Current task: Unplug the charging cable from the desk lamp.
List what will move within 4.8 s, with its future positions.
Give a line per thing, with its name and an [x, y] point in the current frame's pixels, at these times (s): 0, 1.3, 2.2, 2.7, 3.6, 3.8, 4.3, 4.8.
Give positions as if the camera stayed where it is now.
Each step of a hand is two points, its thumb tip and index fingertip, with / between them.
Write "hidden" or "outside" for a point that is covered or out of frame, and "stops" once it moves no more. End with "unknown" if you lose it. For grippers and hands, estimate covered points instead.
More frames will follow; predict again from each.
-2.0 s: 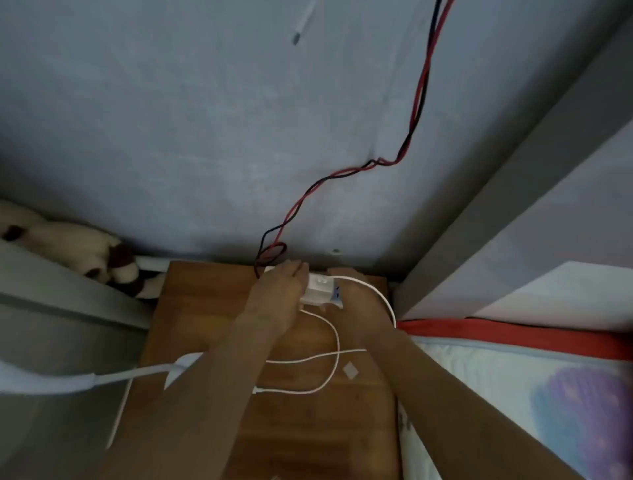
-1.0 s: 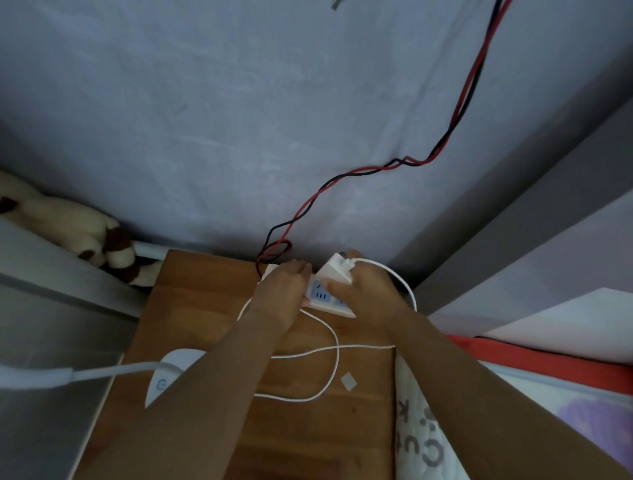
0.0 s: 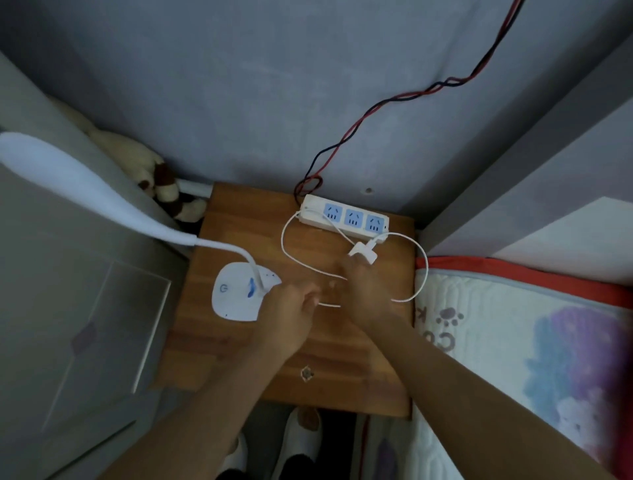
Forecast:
white charger with cable: [363, 253] [353, 260] [347, 264] [343, 271] [350, 253] [344, 240] [306, 251] [301, 258]
left hand: [315, 294]/[322, 289] [257, 288]/[261, 281] [257, 298]/[250, 282] [327, 302]/[319, 281] [323, 265]/[337, 272] [332, 230]/[348, 255] [329, 258]/[320, 256] [323, 261]/[315, 260]
right hand: [338, 282]/[335, 274] [268, 308]/[285, 294] [293, 283]/[293, 294] [330, 256]/[329, 255] [379, 243]/[374, 253] [369, 252]/[361, 253] [357, 260]/[365, 270] [351, 263]/[354, 273]

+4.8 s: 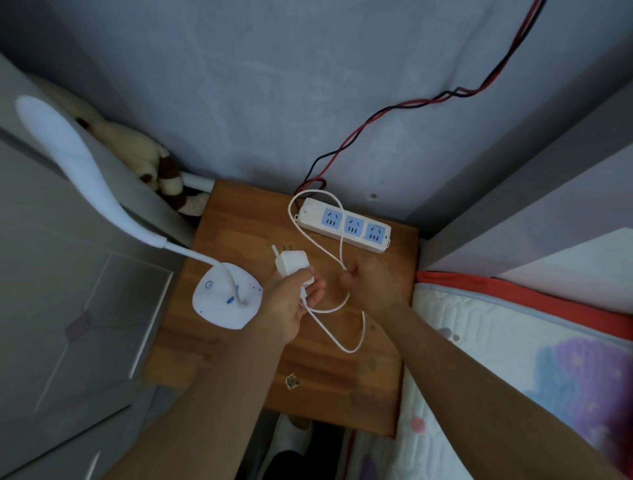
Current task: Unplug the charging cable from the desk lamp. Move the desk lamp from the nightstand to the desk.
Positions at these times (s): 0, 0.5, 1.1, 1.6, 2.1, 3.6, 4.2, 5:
white gooseneck desk lamp: [228, 296] [228, 296] [228, 296] [245, 297] outside hidden hidden hidden
white charger with cable: [294, 264] [330, 250] [263, 329] [135, 372] outside hidden hidden hidden
left hand: [315, 270]/[309, 266] [366, 259]/[350, 250] [282, 354]/[274, 318] [154, 401]/[153, 356] outside unknown
right hand: [346, 273]/[347, 284] [364, 297]/[357, 295] [319, 231]/[308, 235] [214, 273]/[216, 285] outside unknown

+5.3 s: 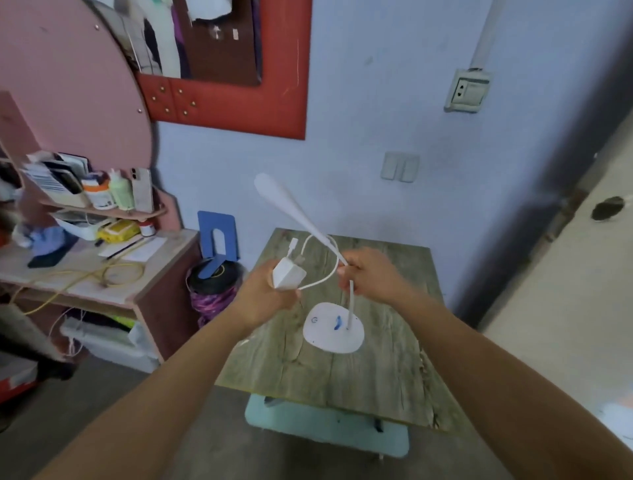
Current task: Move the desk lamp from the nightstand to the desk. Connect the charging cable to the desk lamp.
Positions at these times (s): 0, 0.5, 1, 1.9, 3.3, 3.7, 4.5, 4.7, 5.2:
white gooseneck desk lamp: [333, 328] [312, 269] [307, 277] [312, 282] stops
white charger with cable: [288, 273] [275, 223] [262, 220] [347, 211] [430, 222] [399, 248] [379, 238] stops
left hand: [299, 296]/[297, 273] [281, 234]/[279, 221] [270, 231]/[267, 220] [354, 218]/[354, 209] [372, 190]/[372, 191] [364, 191]/[361, 197] [357, 208]/[355, 201] [352, 211]/[350, 202] [344, 217]/[348, 213]
right hand: [344, 271]/[342, 280] [317, 229]/[313, 233] [311, 229]/[311, 234] [398, 206]/[396, 217] [428, 220]/[428, 229] [392, 264]/[398, 256] [355, 220]/[354, 226] stops

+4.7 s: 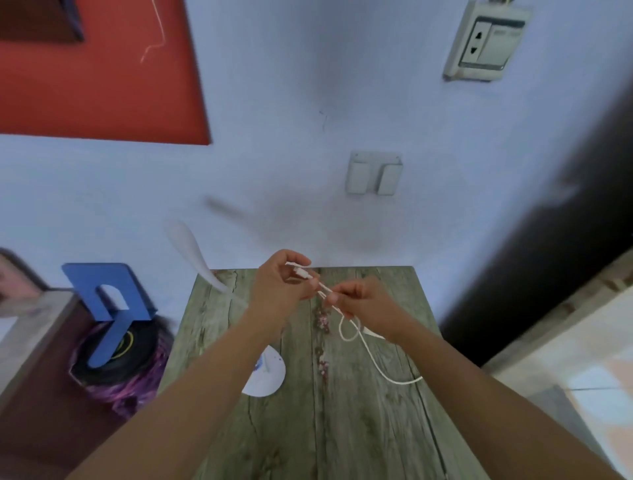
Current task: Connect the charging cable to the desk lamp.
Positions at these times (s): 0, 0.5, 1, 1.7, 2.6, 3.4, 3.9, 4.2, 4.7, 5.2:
white gooseneck desk lamp: [264, 371] [264, 371] [264, 371] [255, 362] [262, 354] stops
white charger with cable: [372, 332] [370, 334] [389, 326] [371, 327] stops
left hand: [314, 283]/[309, 268] [302, 296]/[307, 289] [317, 321]/[311, 297] [262, 386]/[264, 388] [258, 354]/[265, 343] [255, 344]/[263, 337] [254, 344]/[262, 341] [253, 345]/[262, 342] [255, 347]/[263, 341] [258, 349]/[267, 348]
right hand: [327, 296]/[326, 306] [329, 298]/[328, 310] [326, 318]/[323, 318] [307, 368]/[305, 371] [294, 370]/[292, 367] [283, 356]/[283, 355] [282, 356]/[283, 355] [282, 356]/[282, 356] [279, 357]/[284, 365] [281, 361]/[287, 367]

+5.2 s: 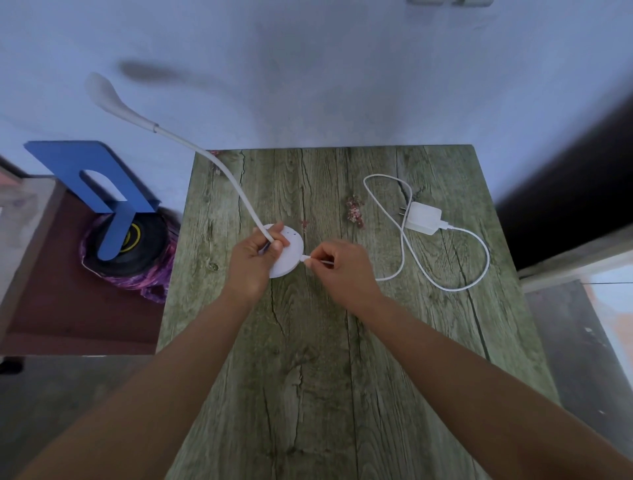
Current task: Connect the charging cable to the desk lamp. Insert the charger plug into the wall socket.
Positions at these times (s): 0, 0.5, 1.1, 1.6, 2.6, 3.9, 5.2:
white gooseneck desk lamp: [282, 249] [270, 247] [257, 244] [252, 250] [252, 250] [252, 250] hidden
white charger with cable: [423, 219] [423, 218] [422, 218] [426, 223] [459, 184] outside outside
left hand: [279, 244]/[290, 244] [274, 247]/[278, 239] [269, 246]/[266, 233] [298, 250]/[288, 273] [395, 204]/[401, 207] outside outside
right hand: [308, 258]/[315, 265] [304, 258]/[308, 260] [306, 249]/[307, 255] [350, 255]/[347, 262] [446, 199]/[459, 180] [425, 157]/[417, 154] outside

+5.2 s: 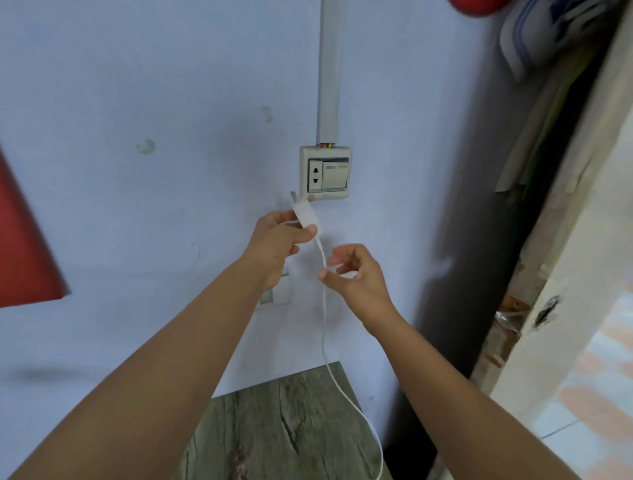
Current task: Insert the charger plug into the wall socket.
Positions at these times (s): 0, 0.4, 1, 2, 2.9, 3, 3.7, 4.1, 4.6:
white charger with cable: [306, 215] [326, 209] [331, 186] [320, 176] [323, 177] [324, 177] [328, 173] [332, 172] [343, 160]
left hand: [315, 230]/[306, 217] [325, 208]/[322, 221] [303, 206]/[306, 201] [297, 217]/[303, 209] [287, 285]/[291, 286] [278, 280]/[278, 280] [278, 270]/[277, 271] [284, 276]/[283, 271] [251, 314]/[253, 311]
right hand: [319, 271]/[334, 253] [322, 219]/[330, 218] [331, 184]/[342, 194] [307, 176]/[334, 184] [318, 352]/[313, 365] [309, 351]/[303, 353] [285, 310]/[288, 330] [302, 342]/[305, 350] [287, 367]/[283, 368]

